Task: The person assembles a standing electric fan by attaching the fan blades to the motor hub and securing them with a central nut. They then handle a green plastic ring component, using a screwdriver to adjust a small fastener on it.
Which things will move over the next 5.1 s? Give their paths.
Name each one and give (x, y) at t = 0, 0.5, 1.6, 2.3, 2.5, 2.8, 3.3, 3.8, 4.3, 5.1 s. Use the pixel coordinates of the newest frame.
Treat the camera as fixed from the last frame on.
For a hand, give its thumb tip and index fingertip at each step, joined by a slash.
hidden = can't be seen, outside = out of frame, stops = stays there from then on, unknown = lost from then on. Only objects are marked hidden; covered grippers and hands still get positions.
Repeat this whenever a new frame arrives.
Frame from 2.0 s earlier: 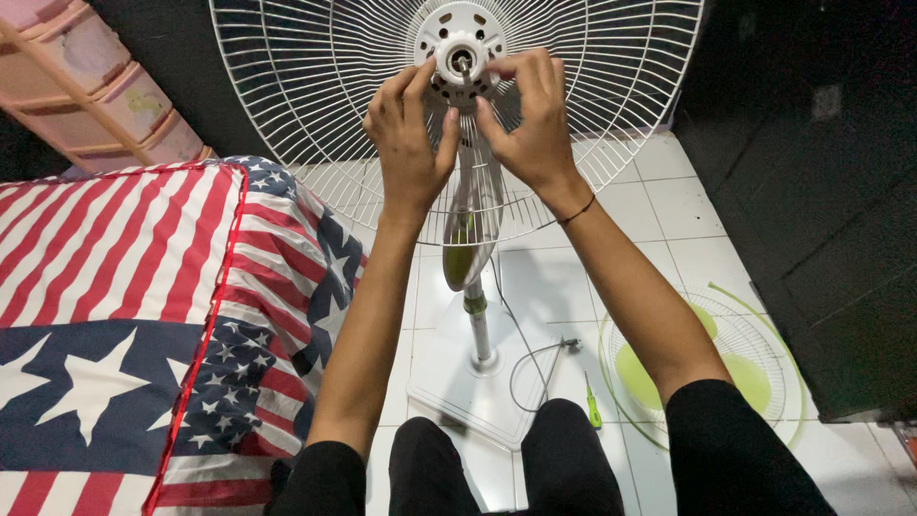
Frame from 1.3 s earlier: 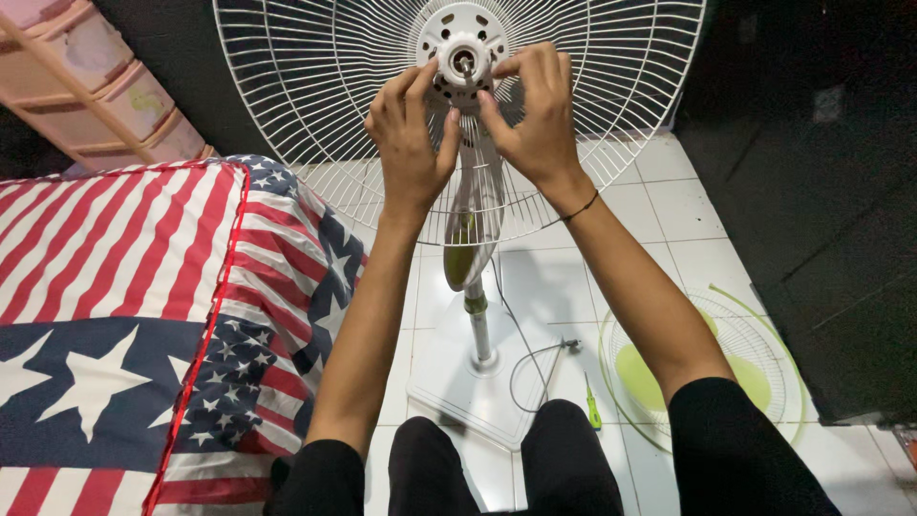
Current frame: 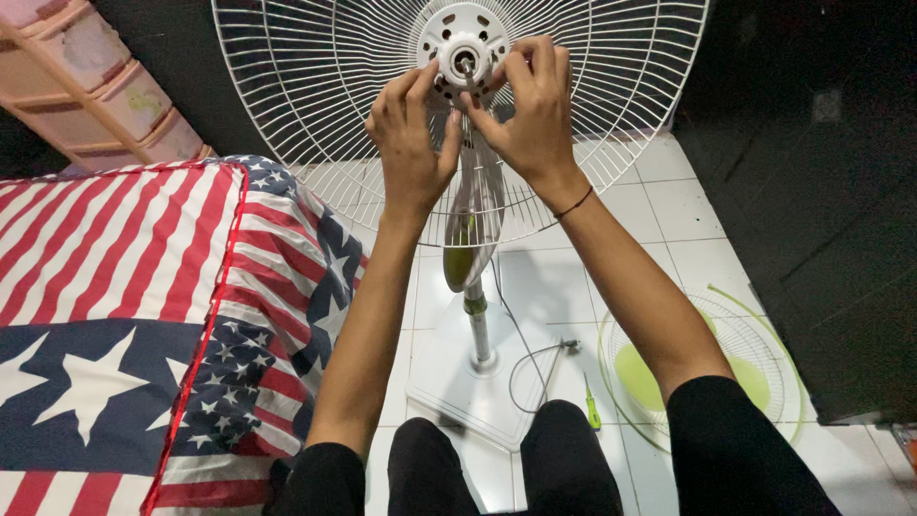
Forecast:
right hand: (464, 97)/(498, 81) (476, 99)/(498, 72) (478, 100)/(494, 69) (476, 106)/(492, 31) (470, 107)/(485, 35) (475, 100)/(498, 36) (444, 85)/(485, 40) (464, 90)/(481, 32) (458, 90)/(471, 24) (441, 90)/(491, 46)

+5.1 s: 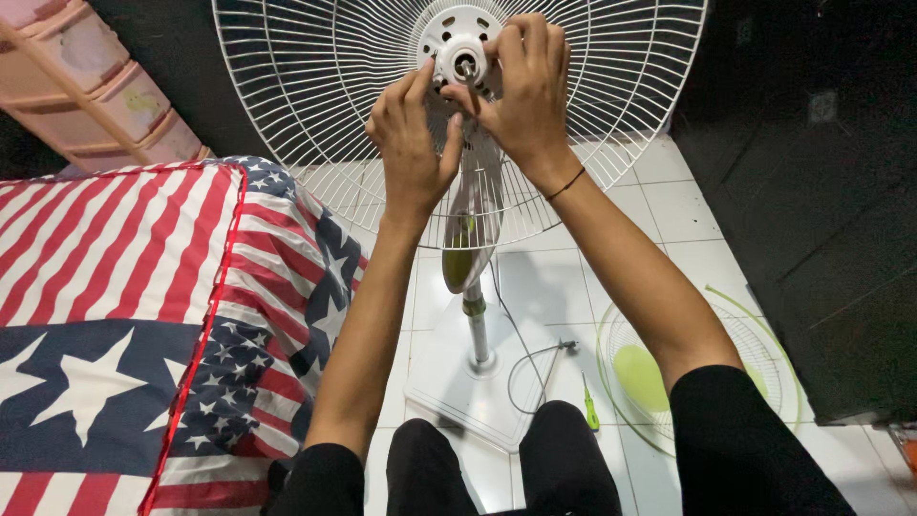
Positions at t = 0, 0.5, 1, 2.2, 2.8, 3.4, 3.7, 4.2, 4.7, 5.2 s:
left hand: (459, 121)/(424, 68) (459, 119)/(422, 66) (460, 118)/(425, 65) (456, 102)/(413, 58) (457, 114)/(420, 60) (461, 110)/(415, 58) (461, 110)/(413, 58) (445, 109)/(413, 57) (446, 106)/(422, 58) (459, 100)/(431, 58)
right hand: (443, 93)/(493, 49) (449, 94)/(485, 40) (454, 97)/(477, 35) (476, 92)/(465, 33) (449, 92)/(479, 43) (473, 100)/(482, 44) (480, 88)/(468, 28) (461, 96)/(476, 37) (445, 96)/(480, 50) (491, 93)/(481, 52)

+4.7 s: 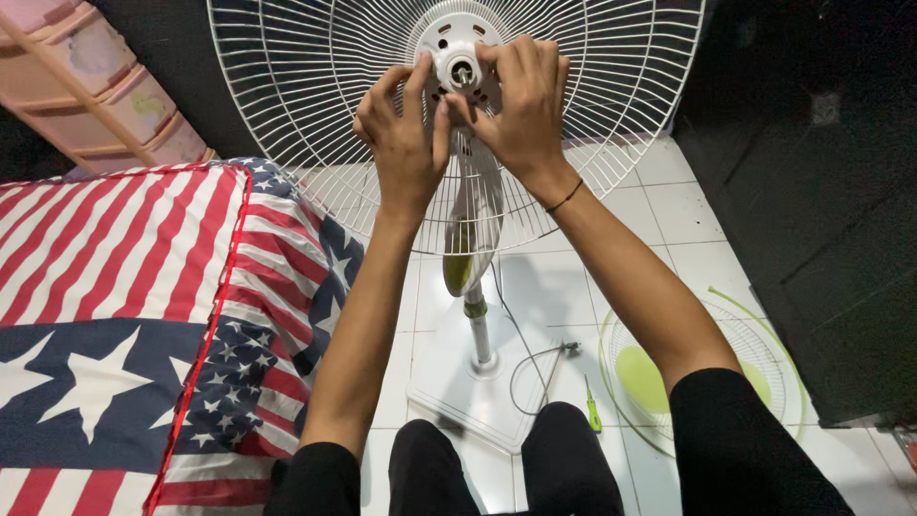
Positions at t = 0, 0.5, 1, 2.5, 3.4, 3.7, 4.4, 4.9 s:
left hand: (446, 108)/(422, 60) (459, 102)/(432, 60) (459, 102)/(429, 60) (461, 102)/(436, 52) (450, 98)/(439, 54) (450, 97)/(445, 51) (446, 102)/(411, 56) (452, 121)/(389, 67)
right hand: (446, 98)/(480, 53) (491, 95)/(481, 54) (483, 100)/(474, 46) (473, 96)/(460, 37) (467, 98)/(472, 49) (467, 98)/(478, 48) (467, 94)/(472, 43) (475, 89)/(472, 37)

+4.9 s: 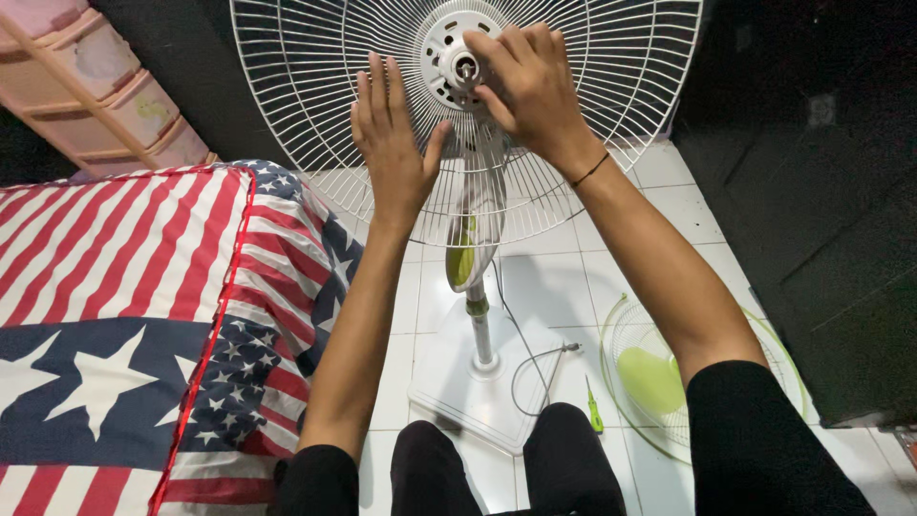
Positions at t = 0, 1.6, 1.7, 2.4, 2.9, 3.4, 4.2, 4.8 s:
green three-blade fan propeller: (688, 365) (688, 365) (688, 365) (688, 365) (688, 365) (688, 365) (729, 291) (721, 312)
left hand: (453, 122)/(391, 68) (444, 189)/(410, 146) (455, 217)/(433, 179) (542, 353)/(532, 355) (593, 352)/(589, 347) (636, 361)/(629, 356) (621, 346)/(617, 342) (616, 338)/(613, 329)
right hand: (476, 90)/(474, 38) (546, 186)/(557, 168) (567, 203)/(577, 179) (714, 381)/(708, 396) (719, 381)/(719, 382) (704, 339)/(713, 353) (675, 332)/(679, 332) (717, 391)/(713, 383)

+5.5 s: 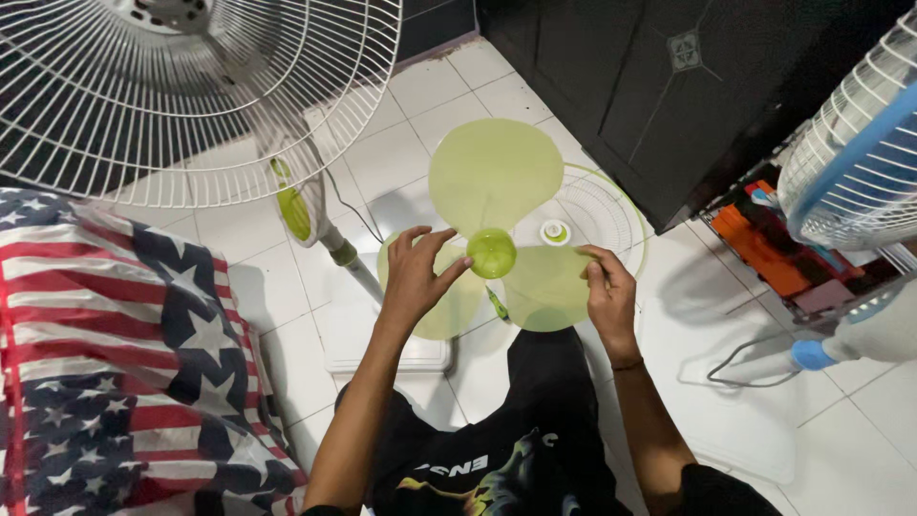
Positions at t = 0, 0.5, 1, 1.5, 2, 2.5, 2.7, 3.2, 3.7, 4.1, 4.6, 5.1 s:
green three-blade fan propeller: (490, 254) (404, 246) (304, 161) (195, 19) (197, 4) (203, 5) (203, 4) (206, 6) outside outside outside (210, 0)
left hand: (469, 263)/(451, 233) (373, 265)/(358, 253) (247, 203)/(221, 188) (114, 55)/(80, 35) (117, 29)/(87, 11) (130, 24)/(96, 8) (132, 25)/(97, 7) (71, 44)/outside (222, 213)/(162, 242) (273, 176)/(250, 177) (282, 181)/(253, 164) (281, 185)/(253, 168)
right hand: (590, 263)/(580, 248) (509, 235)/(508, 209) (374, 190)/(380, 130) (257, 109)/(226, 8) (259, 97)/(223, 4) (233, 79)/outside (223, 54)/outside (195, 53)/outside (182, 47)/outside (172, 50)/outside (168, 47)/outside (168, 59)/outside

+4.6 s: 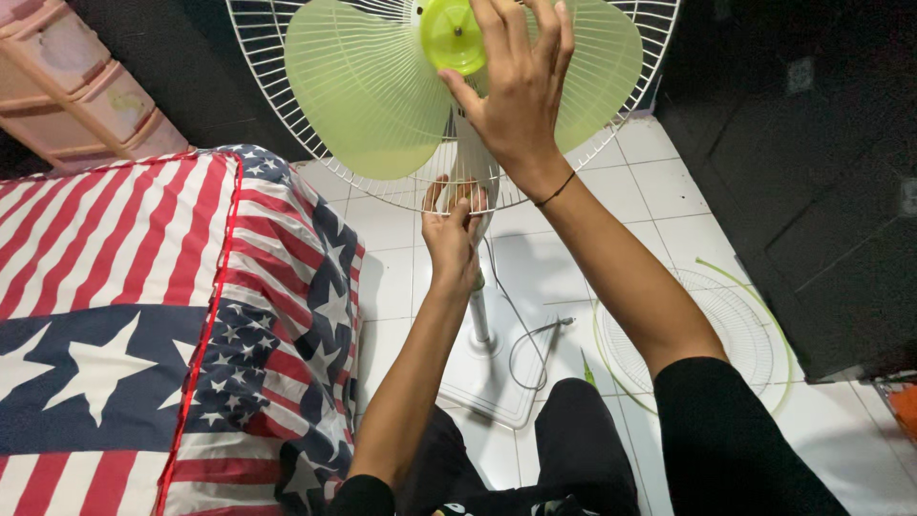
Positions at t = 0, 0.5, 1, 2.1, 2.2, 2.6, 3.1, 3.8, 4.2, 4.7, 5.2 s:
green three-blade fan propeller: (457, 34) (457, 36) (426, 71) stops
small white blade cap nut: (682, 322) (682, 322) (682, 322) (682, 322) (682, 322) (682, 322) (682, 322) (677, 309) (684, 311) (664, 275) (640, 256)
left hand: (464, 200)/(445, 178) (464, 204)/(445, 181) (464, 233)/(456, 227) (595, 308)/(599, 313) (610, 313)/(606, 321) (642, 336)/(635, 315) (644, 315)/(643, 303) (653, 301)/(666, 282) (649, 297)/(658, 281) (655, 270)/(651, 253) (637, 269)/(634, 250)
right hand: (447, 78)/outside (443, 87)/outside (541, 145)/(574, 104) (730, 322)/(739, 320) (719, 331)/(740, 318) (713, 346)/(736, 326) (691, 323)/(705, 309) (666, 303)/(669, 293) (671, 304)/(670, 298) (671, 290)/(664, 275) (650, 280)/(657, 259)

